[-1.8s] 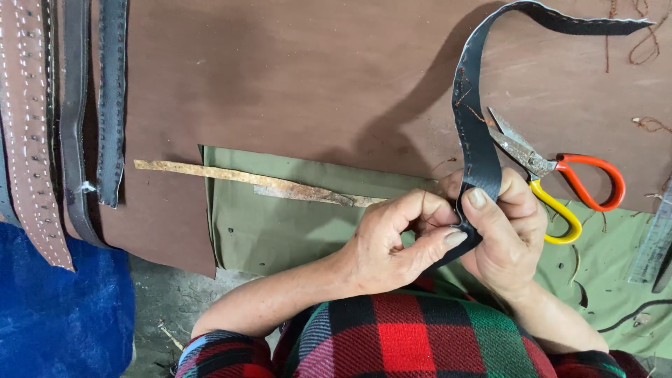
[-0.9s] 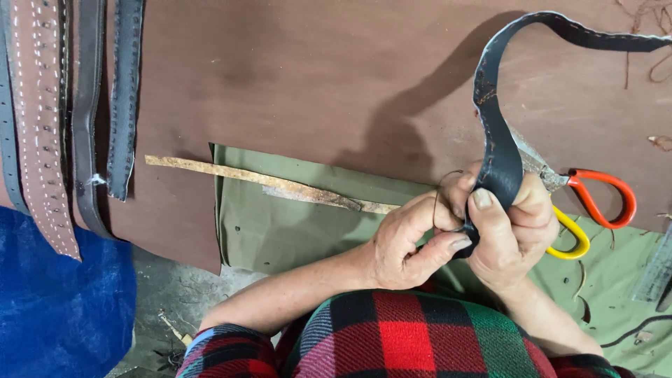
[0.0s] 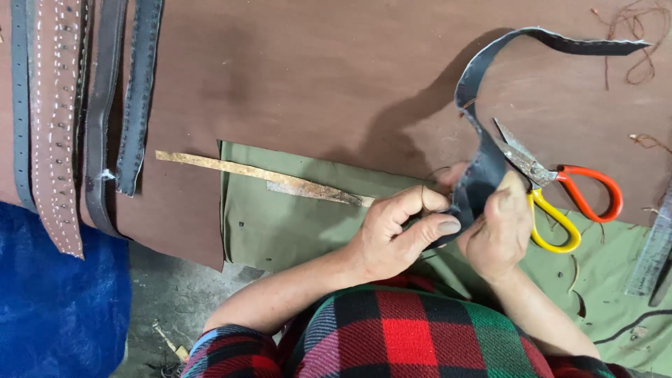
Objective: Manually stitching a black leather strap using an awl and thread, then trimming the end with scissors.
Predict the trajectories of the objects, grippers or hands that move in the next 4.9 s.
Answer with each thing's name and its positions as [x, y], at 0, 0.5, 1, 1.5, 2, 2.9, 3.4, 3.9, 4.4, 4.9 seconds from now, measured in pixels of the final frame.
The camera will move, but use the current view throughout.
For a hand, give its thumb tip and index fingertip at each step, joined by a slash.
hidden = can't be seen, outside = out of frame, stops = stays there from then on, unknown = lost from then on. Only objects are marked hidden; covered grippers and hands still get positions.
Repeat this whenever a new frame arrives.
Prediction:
black leather strap: [468, 110] [435, 116] [439, 112] [455, 117] [439, 116] [468, 111] [473, 102] [464, 88] [418, 97] [413, 112]
brown stitching thread: [423, 197] [385, 179] [377, 177] [383, 187] [393, 188] [417, 194] [414, 184] [423, 177] [389, 159] [412, 179]
left hand: [452, 218]/[446, 218] [421, 197]/[416, 188] [414, 200]/[415, 185] [426, 218]/[425, 200] [431, 210]/[432, 198] [444, 224]/[442, 215] [437, 217]/[431, 213] [448, 206]/[446, 203] [420, 188]/[413, 174] [410, 191]/[411, 174]
right hand: [510, 190]/[466, 182] [435, 190]/[439, 188] [434, 193]/[433, 187] [435, 201]/[430, 204] [532, 207]/[432, 178] [467, 194]/[483, 203] [463, 185]/[478, 197] [477, 168]/[483, 178] [436, 202]/[423, 194] [441, 213]/[420, 217]

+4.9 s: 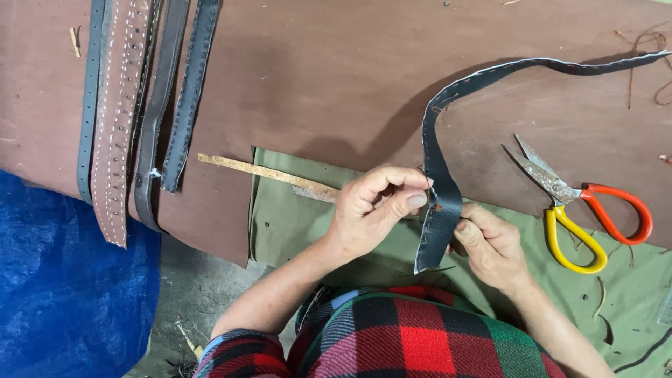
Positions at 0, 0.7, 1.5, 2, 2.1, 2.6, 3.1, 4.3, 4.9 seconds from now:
black leather strap: [430, 124] [429, 135] [428, 145] [414, 139] [416, 139] [415, 139] [416, 140] [440, 120] [436, 123]
brown stitching thread: [427, 185] [432, 205] [418, 219] hidden hidden hidden [428, 181] [464, 172] [460, 176]
left hand: [424, 196]/[426, 180] [417, 193]/[425, 186] [421, 193]/[429, 190] [409, 193]/[421, 191] [412, 190]/[422, 187] [408, 209]/[409, 211] [426, 185]/[425, 173] [458, 158]/[464, 151] [452, 161]/[458, 161]
right hand: [456, 222]/[436, 225] [461, 222]/[438, 231] [448, 234]/[438, 247] [454, 213]/[447, 206] [461, 213]/[444, 215] [461, 209]/[444, 213] [453, 214]/[447, 208] [485, 199]/[466, 205] [479, 204]/[463, 206]

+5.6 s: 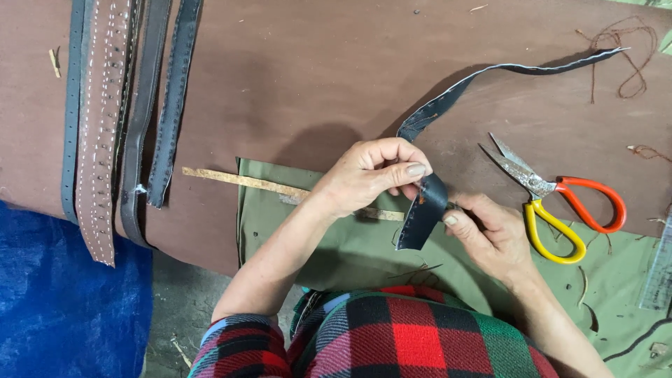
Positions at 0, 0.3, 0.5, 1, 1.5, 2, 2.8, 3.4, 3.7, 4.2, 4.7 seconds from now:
black leather strap: [410, 130] [405, 131] [407, 128] [407, 130] [404, 130] [404, 130] [405, 131] [424, 141] [437, 141] [433, 140] [428, 141]
wooden-handled awl: [464, 213] [462, 215] [471, 204] [470, 204] [469, 204] [468, 205] [462, 223] [456, 238] [464, 247] [461, 245] [458, 244]
brown stitching thread: [422, 193] [414, 189] [429, 161] [433, 165] [432, 165] [432, 166] hidden hidden hidden hidden [429, 192]
left hand: [423, 171]/[427, 169] [423, 176]/[423, 175] [422, 158]/[426, 154] [431, 162]/[427, 155] [425, 165]/[429, 154] [416, 167]/[430, 154] [432, 160]/[435, 153] [433, 179]/[439, 174] [443, 191]/[453, 184] [432, 187]/[444, 182] [431, 203]/[441, 175]
right hand: [448, 214]/[443, 206] [434, 212]/[441, 195] [447, 197]/[460, 185] [452, 198]/[442, 195] [450, 196]/[443, 191] [450, 194]/[450, 186] [449, 198]/[434, 204] [461, 210]/[431, 229] [466, 218]/[450, 255] [460, 219]/[448, 259] [461, 220]/[434, 240]

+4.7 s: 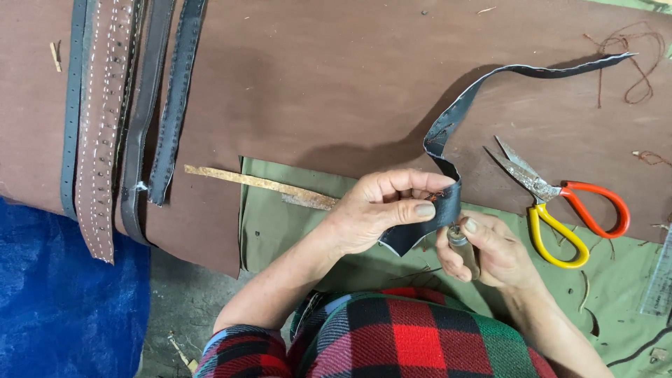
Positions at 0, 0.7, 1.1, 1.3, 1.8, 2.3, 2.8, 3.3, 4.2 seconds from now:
black leather strap: [435, 145] [442, 141] [450, 147] [438, 144] [417, 111] [447, 109] [471, 122] [448, 116] [407, 125]
wooden-handled awl: [463, 248] [472, 217] [473, 220] [473, 221] [455, 209] [423, 256] stops
brown stitching thread: [435, 195] [429, 198] [436, 203] [430, 197] [405, 175] hidden hidden hidden [461, 172]
left hand: [436, 207]/[447, 179] [435, 210]/[447, 181] [438, 216]/[453, 187] [431, 209]/[444, 179] [410, 193]/[412, 156] [445, 185]/[452, 190] [456, 196]/[449, 158] [443, 178]/[448, 173] [437, 169]/[439, 158]
right hand: [465, 224]/[438, 243] [457, 224]/[446, 216] [464, 232]/[454, 234] [452, 228]/[453, 214] [433, 207]/[442, 197] [455, 159]/[453, 153] [492, 179]/[484, 129] [506, 151]/[507, 121] [479, 175]/[474, 171]

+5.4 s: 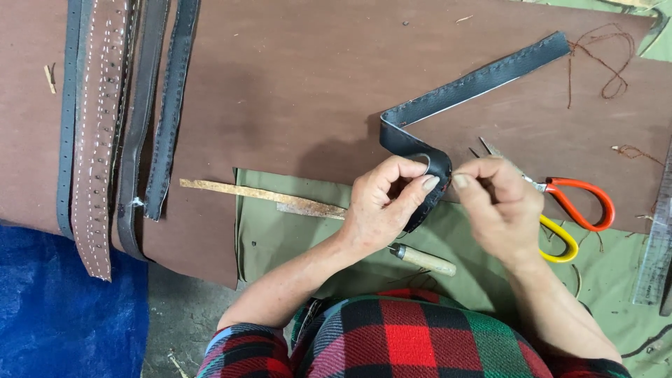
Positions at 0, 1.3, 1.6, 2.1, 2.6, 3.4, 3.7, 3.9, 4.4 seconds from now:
black leather strap: [394, 132] [391, 135] [387, 134] [388, 134] [389, 128] [386, 125] [388, 126] [383, 124] [386, 120]
brown stitching thread: [453, 174] [456, 174] [439, 171] [442, 178] [431, 187] hidden hidden hidden [336, 235]
left hand: [431, 182]/[428, 178] [423, 185]/[422, 183] [413, 180]/[413, 177] [421, 180]/[421, 173] [419, 156]/[426, 161] [396, 151]/[405, 142] [402, 156]/[412, 148] [389, 142]/[410, 142] [373, 139]/[391, 153]
right hand: [460, 178]/[463, 178] [481, 158]/[480, 163] [550, 135]/[536, 152] [447, 172]/[449, 172] [445, 190]/[436, 190] [430, 198]/[416, 196] [416, 202]/[417, 199] [408, 216]/[411, 213] [413, 207]/[410, 208]

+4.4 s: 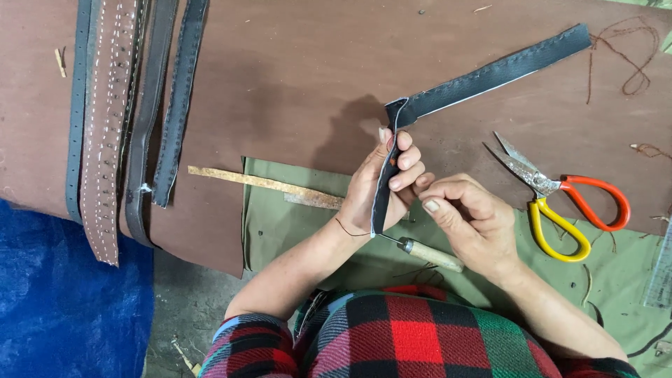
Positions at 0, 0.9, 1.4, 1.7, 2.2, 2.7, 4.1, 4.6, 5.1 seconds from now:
black leather strap: [399, 111] [409, 121] [407, 120] [408, 120] [415, 121] [414, 123] [394, 123] [399, 125] [409, 117]
brown stitching thread: [344, 227] [434, 184] [434, 146] [440, 152] [448, 153] [450, 183] hidden hidden hidden
left hand: [385, 131]/[404, 145] [417, 159]/[434, 166] [414, 156]/[432, 163] [420, 153]/[436, 162] [429, 166]/[427, 184] [433, 167]/[425, 189] [433, 157]/[431, 145] [414, 132]/[429, 129] [387, 12]/[419, 14]
right hand: [424, 200]/[422, 201] [435, 191]/[434, 182] [440, 189]/[434, 196] [443, 187]/[435, 194] [468, 174]/[464, 154] [456, 181]/[454, 179] [493, 160]/[480, 153] [447, 200]/[441, 215] [457, 242]/[457, 252]

